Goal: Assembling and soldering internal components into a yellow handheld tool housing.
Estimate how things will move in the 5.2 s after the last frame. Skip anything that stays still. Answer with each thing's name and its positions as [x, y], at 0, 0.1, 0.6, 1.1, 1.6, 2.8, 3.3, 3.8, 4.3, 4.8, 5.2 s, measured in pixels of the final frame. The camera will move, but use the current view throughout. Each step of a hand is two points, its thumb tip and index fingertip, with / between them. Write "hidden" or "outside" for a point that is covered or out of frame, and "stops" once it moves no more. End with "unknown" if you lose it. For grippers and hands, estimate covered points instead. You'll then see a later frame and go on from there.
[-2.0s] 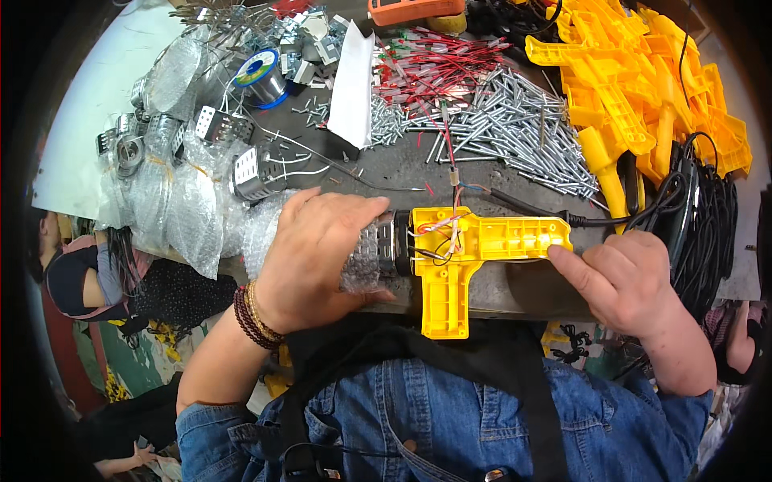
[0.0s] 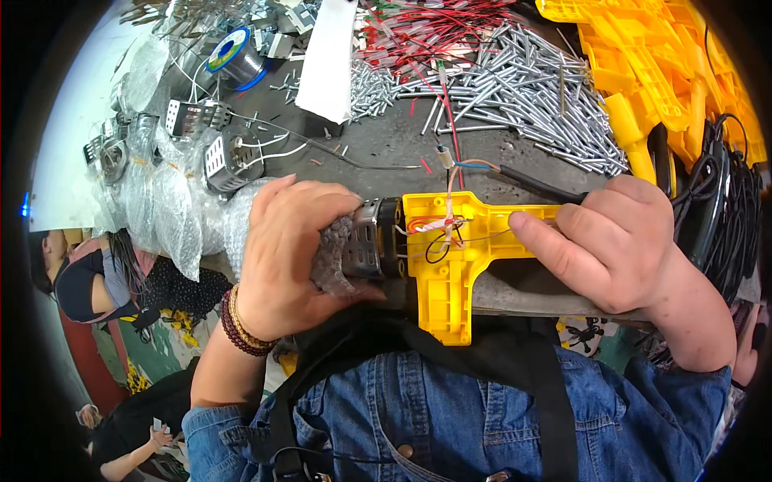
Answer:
bubble-wrapped metal heating head: [344, 241] [342, 240] [345, 240] [344, 241] [344, 242] [344, 241] [345, 240] [345, 241] [343, 245] [349, 244] [257, 242]
metal thermostat switch with probe wire: hidden hidden [554, 237] [553, 239] [554, 239] [554, 240] [552, 238] [538, 240] hidden hidden hidden
right hand: [558, 249]/[529, 221] [558, 253]/[528, 223] [558, 256]/[531, 226] [560, 256]/[531, 229] [563, 255]/[533, 226] [563, 257]/[533, 227] [561, 255]/[532, 226] [547, 261]/[514, 229] [514, 306]/[490, 278] [484, 282]/[437, 248] [476, 287]/[438, 252]

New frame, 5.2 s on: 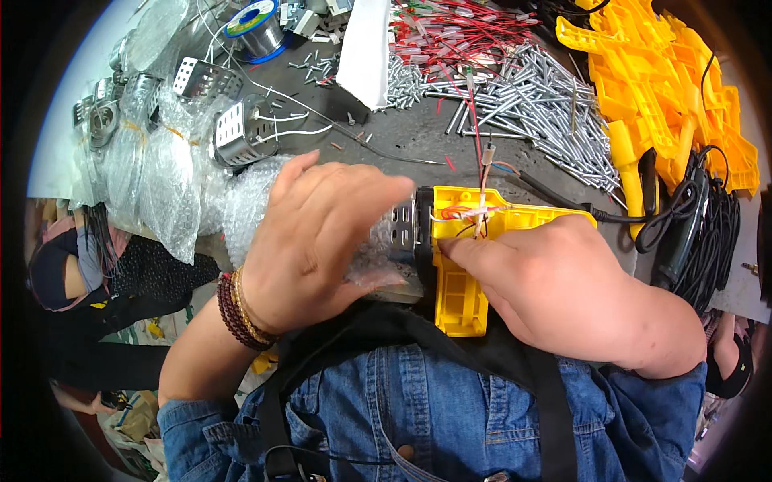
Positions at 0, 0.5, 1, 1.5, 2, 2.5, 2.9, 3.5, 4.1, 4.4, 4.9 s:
yellow tool housing half: [479, 229] [482, 210] [482, 207] [513, 207] [511, 212] [497, 235] [507, 234] [495, 237] [500, 232] [494, 232] [481, 237]
metal thermostat switch with probe wire: hidden hidden hidden [563, 260] [569, 269] [538, 252] [479, 302] [476, 292] [456, 293] [462, 283] [466, 286]
strand of solder wire: [359, 142] [359, 142] [359, 142] [359, 142] [359, 142] [359, 142] [359, 142] [359, 142] [359, 142] [285, 97] [277, 130]
left hand: [389, 271]/[409, 197] [374, 259]/[415, 212] [382, 258]/[416, 217] [457, 273]/[496, 249] [464, 271]/[471, 262] [446, 294]/[457, 287] [443, 295]/[445, 291] [440, 301]/[447, 292] [443, 309]/[457, 289] [412, 162]/[414, 141] [407, 201]/[401, 188]
right hand: [492, 281]/[458, 246] [492, 250]/[469, 222] [514, 251]/[494, 227] [559, 286]/[572, 243] [590, 249]/[592, 210] [520, 295]/[543, 191] [472, 320]/[474, 280] [478, 316]/[476, 272] [476, 310]/[486, 303] [483, 313]/[485, 300] [673, 89]/[662, 58]

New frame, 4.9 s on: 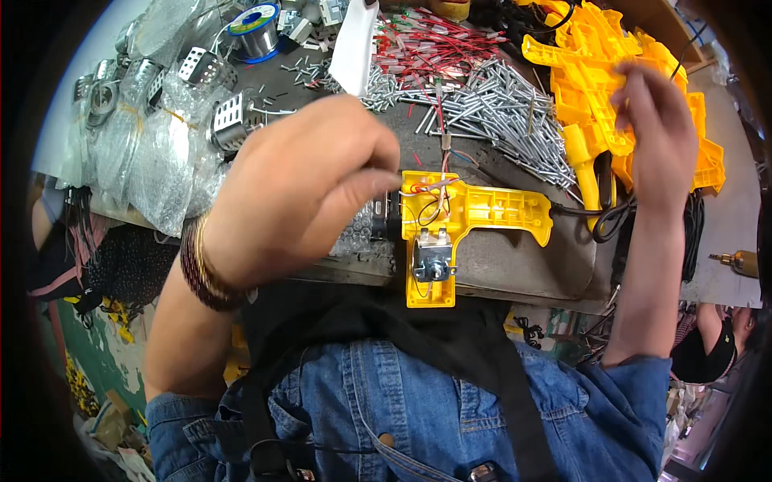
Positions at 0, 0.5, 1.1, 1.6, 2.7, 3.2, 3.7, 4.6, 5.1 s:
black and yellow soldering iron: hidden outside [563, 138] [566, 140] [564, 142] [563, 143] [567, 146] [571, 142] [573, 140]
strand of solder wire: [275, 112] [395, 217] [417, 222] [421, 227] [251, 95] [264, 103] stops
left hand: [381, 180]/[377, 167] [364, 212]/[383, 203] [374, 224]/[383, 219] [372, 229]/[385, 225] [368, 206]/[393, 195] [431, 195]/[438, 174] [430, 200]/[437, 183] [416, 210]/[439, 176] [419, 211]/[443, 174]
right hand: [623, 88]/[615, 63] outside [616, 110]/[584, 90] [620, 113]/[584, 92] [624, 117]/[586, 90] [622, 117]/[584, 91] [627, 121]/[589, 93] stops

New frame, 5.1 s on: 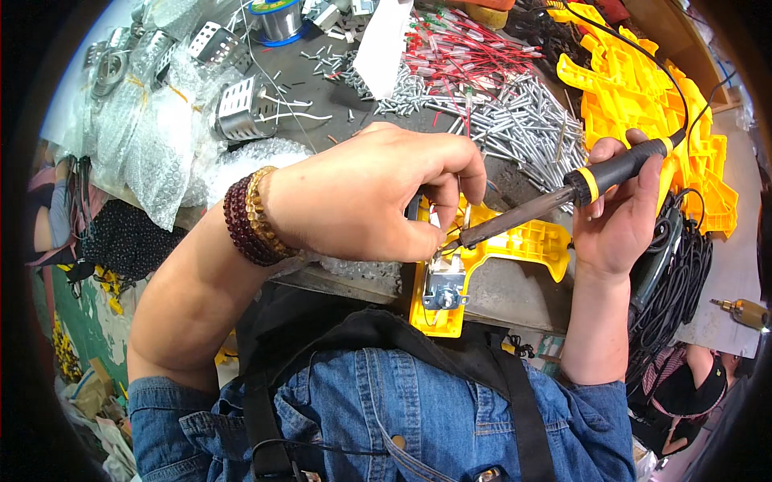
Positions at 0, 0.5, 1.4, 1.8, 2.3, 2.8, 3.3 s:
strand of solder wire: [275, 92] [275, 92] [275, 92] [275, 92] [343, 183] [386, 203] [455, 251]
left hand: [434, 233]/[465, 197] [432, 235]/[467, 197] [433, 237]/[469, 198] [430, 237]/[472, 197] [311, 203]/[331, 165] [359, 199]/[349, 181] [435, 228]/[430, 223]

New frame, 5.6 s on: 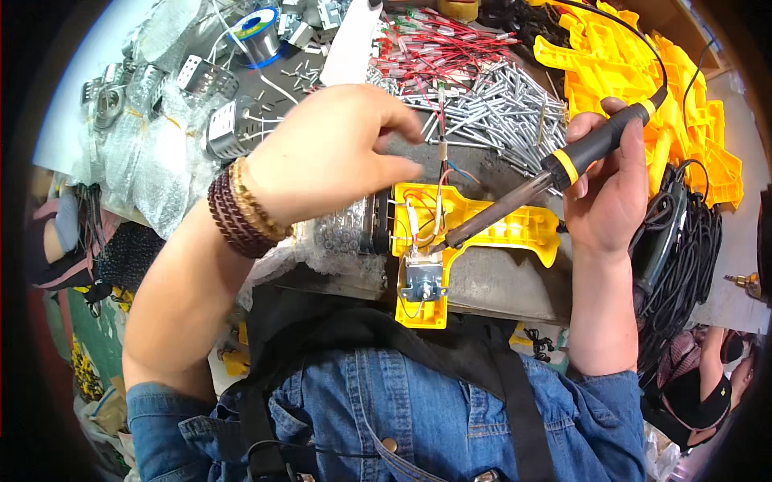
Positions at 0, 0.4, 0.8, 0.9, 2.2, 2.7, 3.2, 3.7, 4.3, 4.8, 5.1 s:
black and yellow soldering iron: [579, 153] [576, 152] [580, 151] [583, 152] [589, 152] [672, 64] outside hidden hidden hidden hidden
black power cord: [497, 195] [499, 198] [506, 189] [506, 189] [517, 198] stops
left hand: [394, 152]/[397, 133] [451, 177]/[465, 171] [426, 211]/[441, 177] [437, 211]/[445, 183] [412, 236]/[423, 226] [409, 243]/[415, 233] [409, 243]/[421, 232] [403, 245]/[418, 238] [405, 247]/[414, 240] [402, 249]/[412, 246] [397, 253]/[410, 249]
right hand: [643, 126]/[604, 99] [643, 123]/[602, 96] [644, 124]/[603, 95] [646, 126]/[606, 96] [652, 129]/[613, 98] [702, 75]/[683, 50] [603, 28]/outside [453, 311]/[436, 290] [449, 315]/[432, 294] stops

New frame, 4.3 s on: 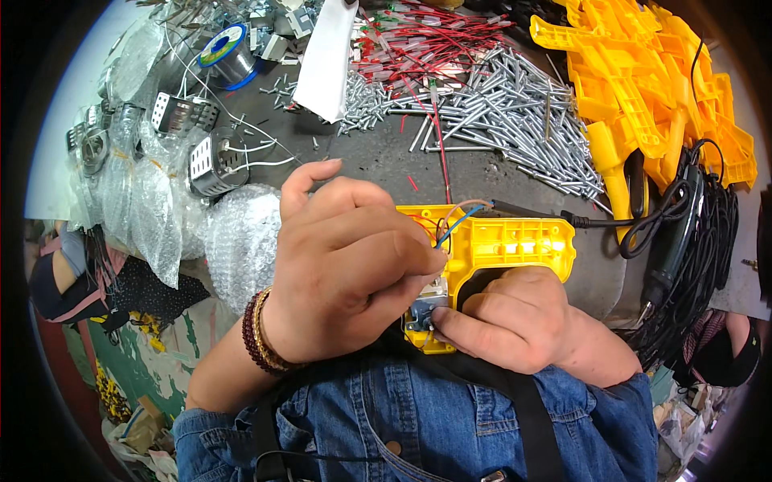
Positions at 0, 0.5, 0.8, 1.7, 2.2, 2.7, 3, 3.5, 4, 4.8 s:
yellow tool housing half: [458, 253] [459, 252] [456, 253] [452, 253] [461, 254] [460, 246] [450, 242] [454, 233] [457, 235] [433, 283]
metal thermostat switch with probe wire: [426, 311] [426, 310] [423, 310] [426, 302] [425, 308] [430, 297] [433, 299] [436, 297] [437, 308] [431, 305]
left hand: [409, 269]/[417, 266] [406, 272]/[414, 272] [402, 277]/[413, 275] [382, 256]/[402, 240] [390, 276]/[416, 268] [400, 281]/[410, 271] [419, 350]/[402, 291] [416, 342]/[416, 285] [423, 333]/[426, 273] [412, 331]/[426, 271]
right hand: [461, 332]/[441, 316] [460, 332]/[442, 316] [456, 333]/[442, 318] [445, 334]/[432, 321] [438, 332]/[445, 327] [447, 326]/[437, 312] [445, 316]/[437, 281] [458, 316]/[436, 280] [461, 318]/[447, 289] [422, 219]/[416, 208]

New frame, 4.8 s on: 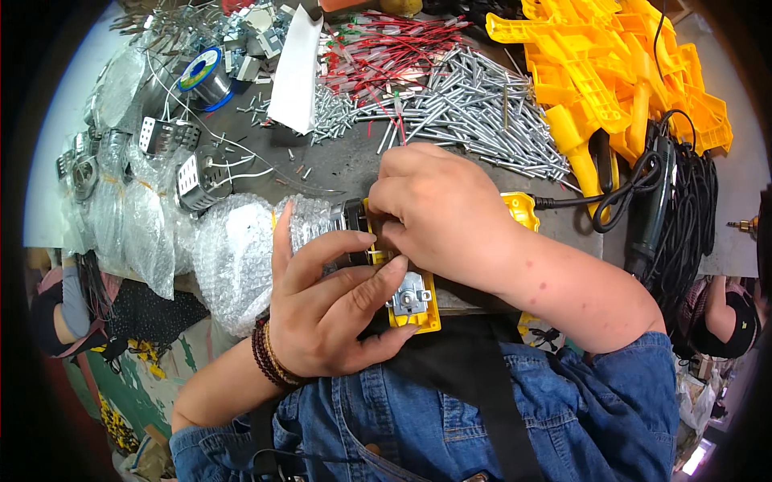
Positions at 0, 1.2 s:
yellow tool housing half: [410, 275] [426, 242]
black power cord: [549, 202] [491, 213]
right hand: [394, 216]/[387, 207] [526, 225]/[506, 193]

